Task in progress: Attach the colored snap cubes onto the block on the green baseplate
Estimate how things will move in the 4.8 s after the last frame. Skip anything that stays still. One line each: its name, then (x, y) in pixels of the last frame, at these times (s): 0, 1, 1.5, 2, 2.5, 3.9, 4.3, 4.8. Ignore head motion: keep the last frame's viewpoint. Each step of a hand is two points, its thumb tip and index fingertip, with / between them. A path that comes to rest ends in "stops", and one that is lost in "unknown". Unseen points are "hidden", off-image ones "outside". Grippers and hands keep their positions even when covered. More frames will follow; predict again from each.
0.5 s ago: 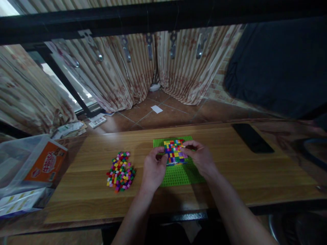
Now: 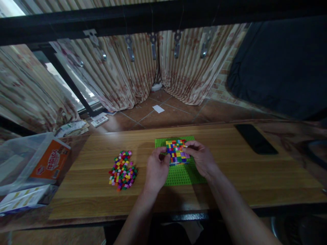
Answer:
pink snap cube: hidden (130, 155) (140, 149) (171, 150) (186, 146) (186, 146) (183, 147) hidden
purple snap cube: hidden hidden (137, 149) (168, 151) (165, 148) (164, 151) stops
left hand: (168, 155)/(169, 151) (129, 157)/(129, 153) (139, 150)/(141, 149) (170, 155)/(171, 150) (165, 152)/(166, 150) (164, 152)/(166, 152) (165, 153)/(167, 153) (165, 154)/(169, 152)
right hand: (181, 148)/(186, 146) (186, 146)/(187, 145) (190, 142)/(190, 142) (172, 153)/(171, 151) (188, 146)/(186, 147) (186, 144)/(186, 144) (182, 144)/(184, 144) (192, 141)/(189, 145)

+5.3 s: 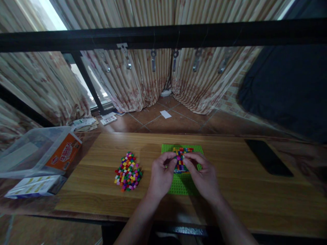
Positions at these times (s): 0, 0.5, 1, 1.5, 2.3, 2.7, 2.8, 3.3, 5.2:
purple snap cube: (177, 158) (182, 162) (197, 156) (194, 158) (193, 155) (193, 155) (193, 156) hidden hidden
left hand: (177, 160)/(179, 157) (182, 164)/(183, 163) (171, 158)/(171, 156) (173, 159)/(173, 157) (173, 159)/(174, 158) (174, 160)/(174, 158) (174, 160)/(174, 158) (180, 160)/(178, 156) unknown
right hand: (185, 160)/(183, 157) (184, 164)/(182, 163) (199, 156)/(196, 156) (194, 157)/(193, 156) (193, 153)/(194, 154) (193, 154)/(194, 154) (194, 153)/(194, 155) (186, 161)/(182, 157) (193, 159)/(196, 157)

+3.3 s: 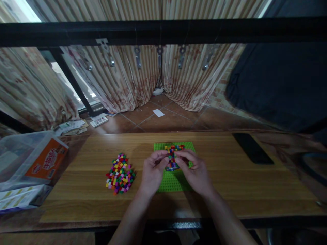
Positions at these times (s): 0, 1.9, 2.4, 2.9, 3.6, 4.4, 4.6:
right hand: (177, 159)/(173, 155) (184, 156)/(187, 154) (184, 156)/(188, 156) (187, 155)/(191, 155) (179, 152)/(179, 145) (176, 157)/(177, 149) (176, 156)/(177, 149)

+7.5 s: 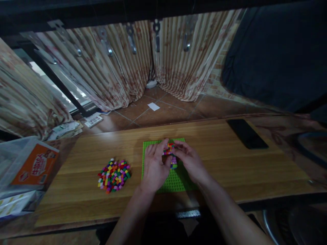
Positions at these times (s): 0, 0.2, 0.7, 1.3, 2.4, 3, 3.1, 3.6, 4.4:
left hand: (169, 156)/(170, 140) (170, 155)/(169, 141) (171, 156)/(168, 141) (130, 166)/(139, 162) (134, 163)/(136, 161) (165, 157)/(169, 155) (166, 157)/(171, 156) (167, 156)/(169, 156) (167, 156)/(170, 160)

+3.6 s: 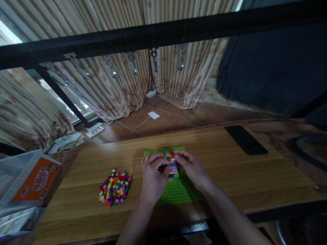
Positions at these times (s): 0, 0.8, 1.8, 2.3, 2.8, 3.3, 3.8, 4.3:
left hand: (168, 166)/(171, 165) (168, 166)/(171, 170) (165, 166)/(169, 166) (120, 172)/(127, 166) (119, 182)/(123, 176) (122, 178)/(126, 175) (124, 174)/(127, 173) (126, 174)/(129, 173)
right hand: (174, 156)/(172, 153) (171, 162)/(170, 153) (170, 159)/(171, 156) (172, 157)/(172, 158) stops

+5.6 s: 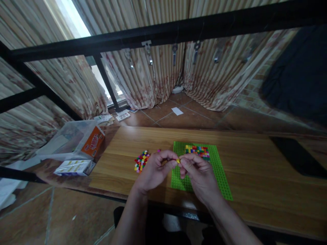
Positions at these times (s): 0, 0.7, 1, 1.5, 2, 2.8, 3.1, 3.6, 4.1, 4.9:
yellow snap cube: (178, 161) (164, 162) (168, 159) (167, 165) stops
magenta snap cube: hidden hidden hidden hidden (158, 150) (206, 160) (204, 160) (205, 162) (206, 162) hidden
left hand: (179, 162)/(179, 163) (151, 158)/(152, 161) (149, 158)/(153, 161) (152, 157)/(155, 158) (157, 151)/(158, 152) (205, 159)/(207, 164) (202, 157)/(204, 163) (202, 163)/(205, 162) (204, 163)/(207, 163) (198, 160)/(202, 160)
right hand: (181, 160)/(180, 161) (162, 161)/(164, 160) (162, 159)/(163, 155) (162, 157)/(162, 152) (176, 162)/(171, 158) (206, 164)/(202, 160) (212, 161)/(210, 160) (208, 160)/(209, 160) (208, 159)/(211, 159) (209, 160)/(211, 163)

